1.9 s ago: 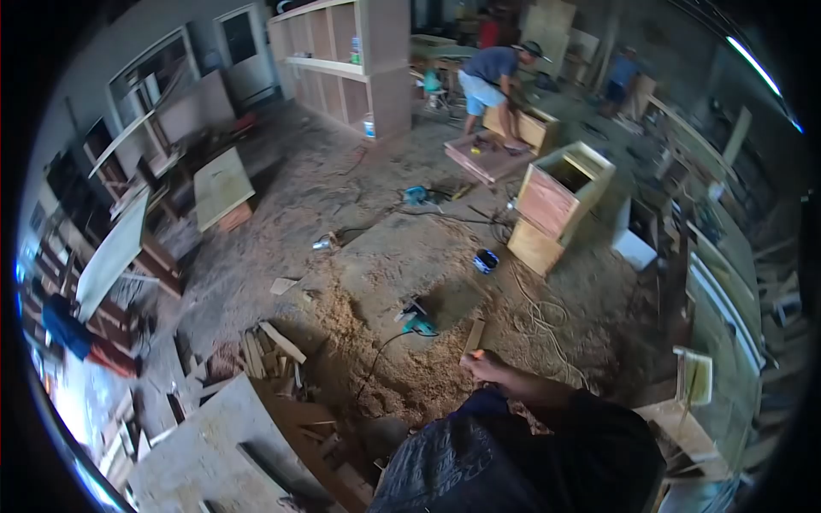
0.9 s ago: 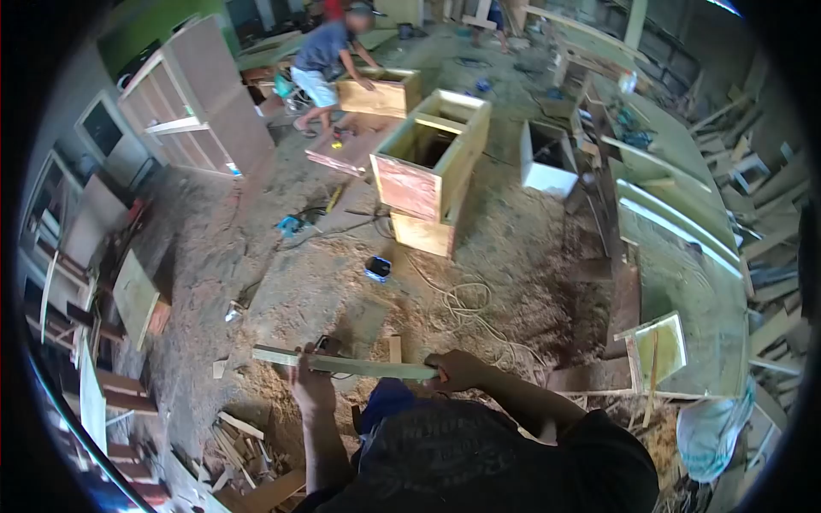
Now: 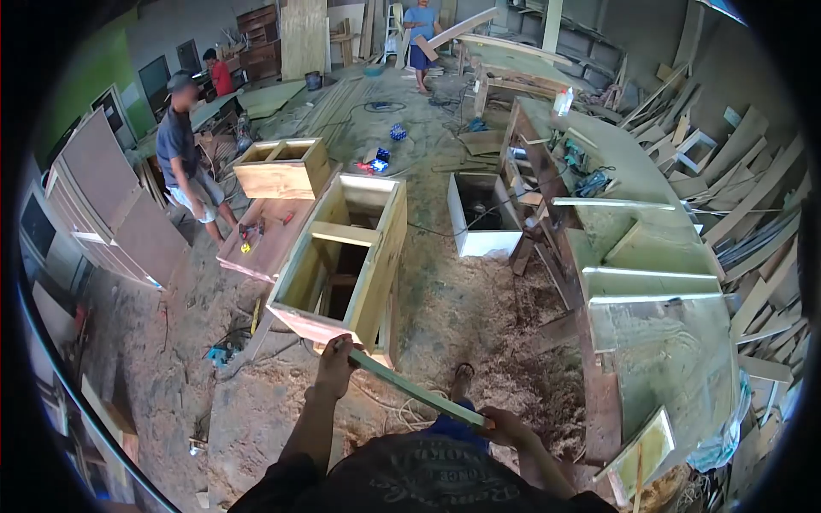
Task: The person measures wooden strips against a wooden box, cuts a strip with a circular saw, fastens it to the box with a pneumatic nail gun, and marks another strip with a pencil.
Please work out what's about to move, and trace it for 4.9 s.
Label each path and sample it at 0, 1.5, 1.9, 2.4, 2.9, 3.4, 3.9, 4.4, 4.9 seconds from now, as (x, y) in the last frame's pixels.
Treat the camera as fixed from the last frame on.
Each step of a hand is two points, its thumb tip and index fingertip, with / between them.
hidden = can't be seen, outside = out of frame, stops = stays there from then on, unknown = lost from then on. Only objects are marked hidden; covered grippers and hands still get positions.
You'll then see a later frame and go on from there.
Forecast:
long pale wooden strip: (417, 390) (373, 181) (343, 183) (336, 177) (337, 188) stops
orange pencil: hidden (414, 154) (364, 149) (360, 149) (357, 187) (351, 187) (344, 187) hidden hidden
left hand: (349, 341)/(351, 337) (350, 200)/(352, 201) (329, 201)/(329, 205) (321, 206)/(322, 209) (320, 208)/(323, 210) stops
right hand: (475, 431)/(478, 415) (410, 155)/(406, 152) (363, 152)/(359, 151) (353, 152)/(351, 149) (361, 185)/(357, 185) (353, 187)/(351, 185) (346, 184)/(346, 183) stops

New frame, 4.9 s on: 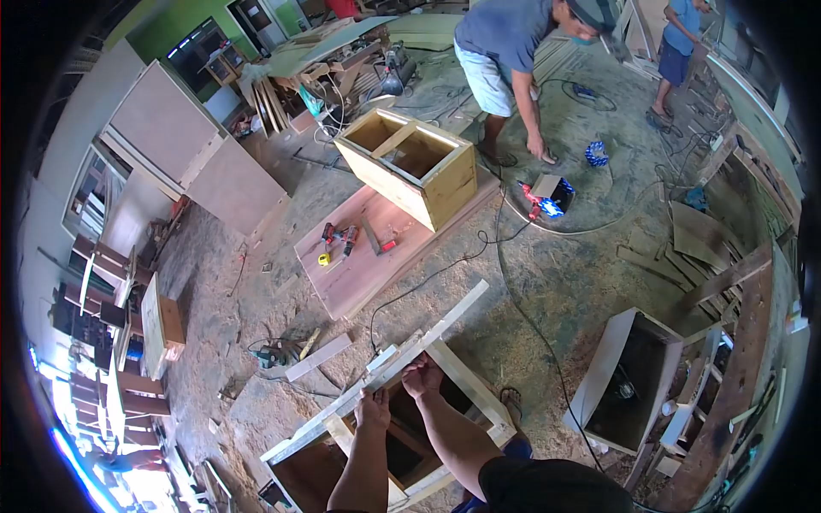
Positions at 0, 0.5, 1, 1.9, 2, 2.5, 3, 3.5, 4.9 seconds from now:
long pale wooden strip: (418, 344) (440, 347) (522, 415) (505, 463) (557, 483) outside outside outside outside
left hand: (360, 388)/(368, 384) (369, 392)/(380, 391) outside/(426, 502) (477, 507)/(472, 500) outside outside outside outside outside
right hand: (429, 353)/(428, 355) (440, 421)/(434, 413) (449, 469)/(460, 452) outside outside outside outside outside outside

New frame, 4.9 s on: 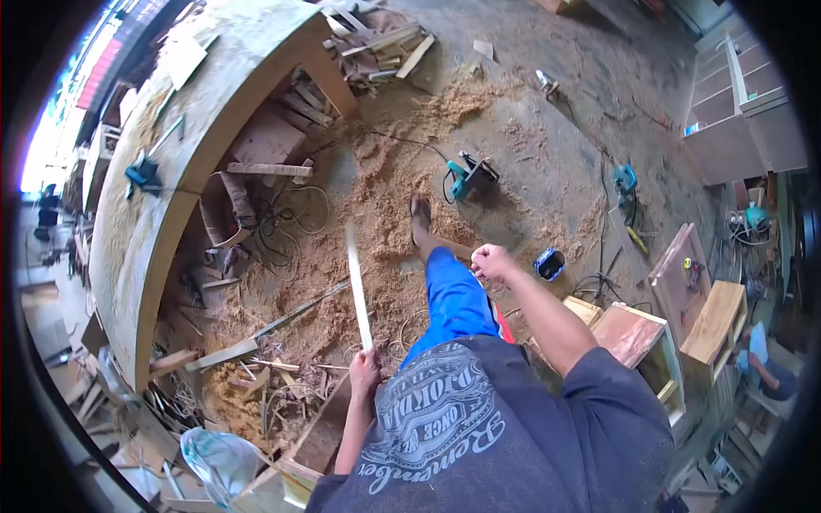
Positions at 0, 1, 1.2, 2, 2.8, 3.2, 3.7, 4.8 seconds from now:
long pale wooden strip: (358, 292) (340, 160) (352, 106) outside outside (340, 7) stops
teal circular saw: (471, 177) (465, 170) (457, 143) (375, 20) outside stops
left hand: (371, 347)/(377, 355) (324, 175)/(323, 181) (323, 125)/(316, 133) (285, 29)/(282, 25) (285, 32)/(285, 26) (270, 38)/(272, 32) stops
right hand: (473, 255)/(473, 260) (446, 160)/(458, 161) (444, 131)/(453, 138) (360, 3)/(369, 9) outside outside stops

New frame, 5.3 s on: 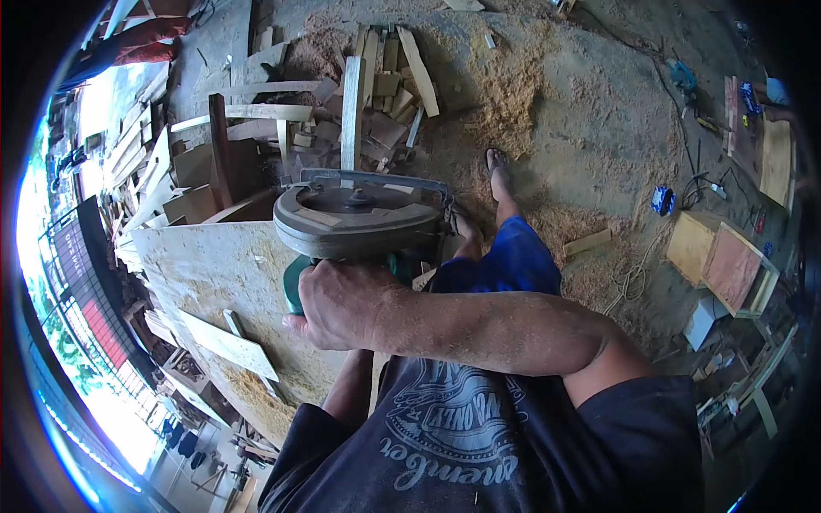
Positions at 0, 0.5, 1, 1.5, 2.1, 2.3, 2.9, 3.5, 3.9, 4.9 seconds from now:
long pale wooden strip: (350, 147) (338, 201) (350, 242) (309, 281) (313, 283) (339, 240) (619, 340) (657, 416) (673, 413) (720, 353)
teal circular saw: (359, 224) (385, 255) (547, 185) (516, 148) (495, 151) stops
left hand: (367, 304)/(350, 291) (372, 293)/(355, 283) (362, 289)/(344, 286) (431, 251)/(419, 248) (356, 308)/(333, 303) (355, 289)/(337, 287) (572, 360)/(572, 352) (667, 409)/(663, 400) (670, 416)/(667, 406) (717, 360)/(714, 352)
right hand: (299, 320)/(337, 295) (335, 314)/(360, 284) (517, 187)/(526, 184) (491, 170)/(494, 165) (481, 212)/(480, 209) (498, 260)/(494, 258) (598, 398)/(595, 386) (651, 433)/(651, 421) (669, 420)/(667, 414) (653, 439)/(652, 438)

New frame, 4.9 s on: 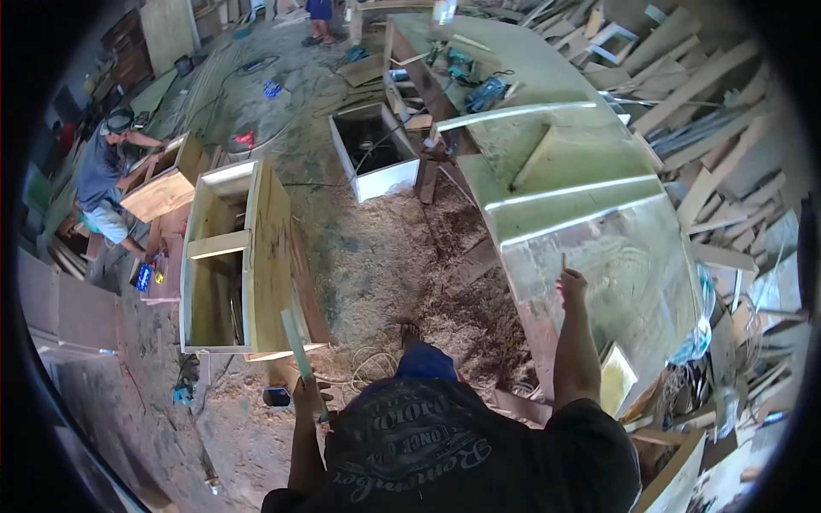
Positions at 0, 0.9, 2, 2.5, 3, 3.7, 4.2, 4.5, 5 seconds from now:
long pale wooden strip: (303, 362) (232, 243) (264, 211) (215, 190) (183, 186) (205, 225) (207, 200) (202, 193) (203, 206)
orange pencil: (563, 263) (519, 184) hidden hidden hidden hidden hidden hidden hidden
teal pneumatic nail gun: (458, 62) (458, 62) (458, 68) (447, 32) (342, 67) (290, 103) (286, 111) (303, 111) (325, 103)
left hand: (310, 375)/(313, 372) (236, 250)/(241, 249) (280, 208)/(288, 219) (221, 189)/(225, 188) (181, 185)/(184, 184) (197, 233)/(200, 233) (200, 211)/(203, 209) (194, 203)/(198, 205) (195, 213)/(198, 217)
right hand: (563, 272)/(563, 268) (390, 169)/(392, 165) (410, 67)/(414, 71) (431, 18)/(429, 23) (330, 63)/(329, 61) (290, 107)/(294, 107) (293, 115)/(298, 114) (306, 117)/(313, 120) (326, 109)/(331, 109)

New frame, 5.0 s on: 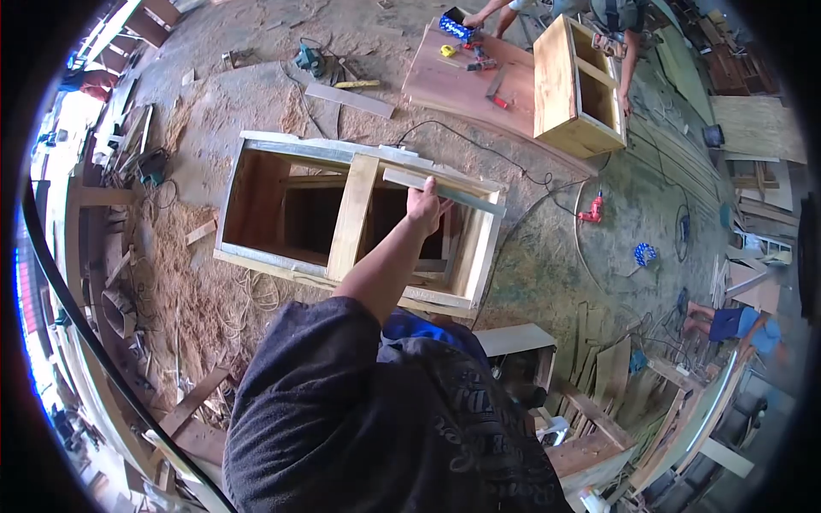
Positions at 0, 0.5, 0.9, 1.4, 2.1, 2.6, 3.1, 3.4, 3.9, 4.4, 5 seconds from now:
long pale wooden strip: (444, 192) (439, 178) (441, 177) (440, 178) (438, 178) (438, 177) (441, 179) (446, 179) (435, 176) (443, 176) (441, 186)
teal pneumatic nail gun: (529, 398) (542, 389) (534, 388) (535, 388) (544, 377) (558, 357) (551, 378) (544, 380) (539, 377) (536, 391) (507, 402)
left hand: (432, 179)/(432, 177) (425, 165)/(423, 164) (425, 164)/(423, 164) (426, 165)/(424, 163) (424, 164)/(422, 168) (429, 168)/(412, 178) (443, 178)/(408, 167) (443, 185)/(418, 155) (424, 185)/(421, 152) stops
right hand: (509, 406)/(508, 408) (530, 401)/(525, 405) (525, 400)/(523, 404) (526, 401)/(524, 404) (538, 386)/(538, 388) (551, 364)/(550, 374) (546, 386)/(546, 388) (536, 386)/(535, 389) (525, 390)/(523, 395) (519, 404)/(519, 408) (487, 415)/(488, 417)

